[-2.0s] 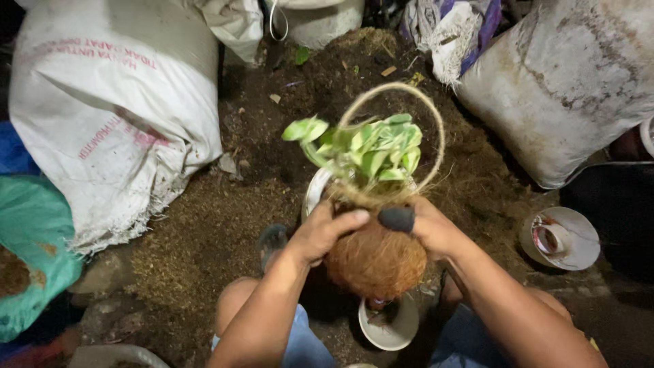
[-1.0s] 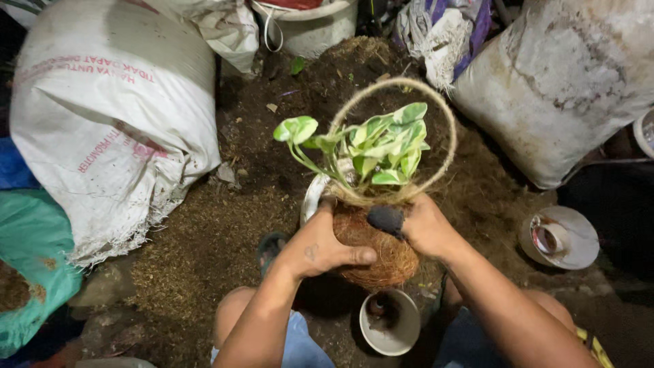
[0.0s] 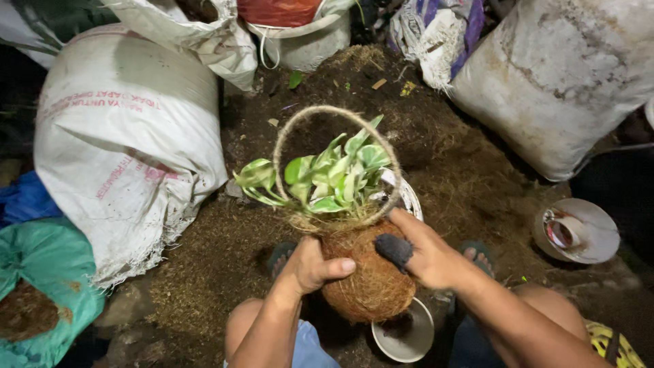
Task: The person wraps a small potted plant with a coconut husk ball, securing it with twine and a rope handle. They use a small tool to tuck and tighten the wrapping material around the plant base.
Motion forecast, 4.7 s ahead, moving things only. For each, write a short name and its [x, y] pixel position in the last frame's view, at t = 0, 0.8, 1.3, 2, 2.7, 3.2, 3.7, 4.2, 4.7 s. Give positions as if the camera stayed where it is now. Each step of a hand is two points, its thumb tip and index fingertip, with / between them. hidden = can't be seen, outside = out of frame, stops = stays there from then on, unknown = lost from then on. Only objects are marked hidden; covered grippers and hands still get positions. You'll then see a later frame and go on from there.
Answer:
coconut husk ball planter with variegated plant and rope handle: [364, 260] [353, 271] [358, 266] [348, 290] [362, 262] [362, 229] [368, 212] [368, 234] [373, 233]
left hand: [345, 266]/[352, 216] [362, 257]/[347, 220] [336, 266]/[321, 214] [326, 277]/[333, 224] [349, 223]/[339, 195] [307, 216]/[324, 188] [333, 234]/[318, 195] [311, 222]/[322, 191] [377, 265]/[335, 194]
right hand: [384, 246]/[373, 216] [385, 234]/[374, 228] [392, 271]/[381, 219] [374, 300]/[368, 259] [388, 227]/[368, 224] [405, 215]/[387, 209] [400, 218]/[405, 205] [427, 234]/[419, 218] [406, 231]/[398, 212]

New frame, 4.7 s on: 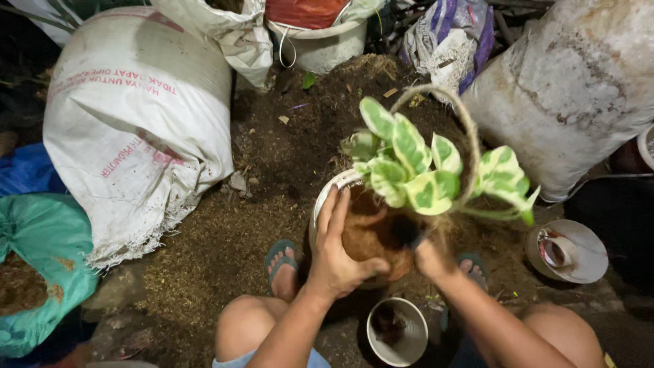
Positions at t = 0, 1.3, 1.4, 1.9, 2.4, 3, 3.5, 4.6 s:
coconut husk ball planter with variegated plant and rope handle: [376, 233] [376, 252] [377, 252] [376, 247] [376, 257] [381, 244] [390, 243] [372, 247]
left hand: [382, 261]/[345, 190] [349, 226]/[366, 225] [347, 227]/[366, 223] [333, 225]/[368, 223] [341, 231]/[364, 219] [314, 225]/[352, 210] [317, 224]/[342, 200] [306, 211]/[342, 199]
right hand: [406, 235]/[400, 216] [415, 210]/[394, 211] [417, 209]/[392, 210] [440, 212]/[397, 203] [422, 206]/[381, 218] [430, 213]/[396, 213] [442, 204]/[401, 201] [435, 209]/[392, 219]

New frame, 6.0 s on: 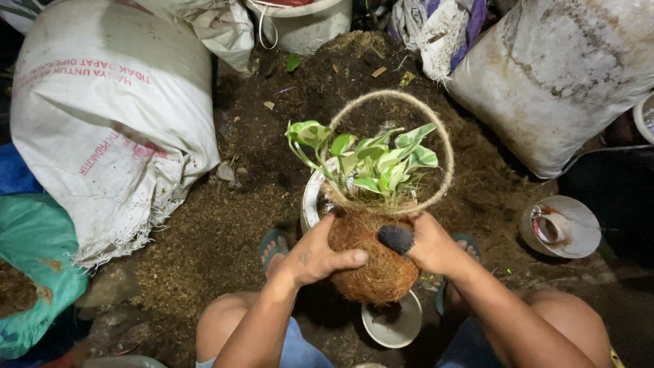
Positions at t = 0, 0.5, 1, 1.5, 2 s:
coconut husk ball planter with variegated plant and rope handle: [372, 247] [364, 251] [365, 248] [348, 242] [354, 249]
left hand: [361, 260]/[352, 213] [370, 276]/[351, 219] [359, 263]/[354, 214] [340, 255]/[344, 210] [340, 258]/[348, 209]
right hand: [383, 232]/[375, 203] [375, 222]/[372, 206] [391, 216]/[382, 194] [371, 277]/[378, 227] [375, 265]/[376, 212]

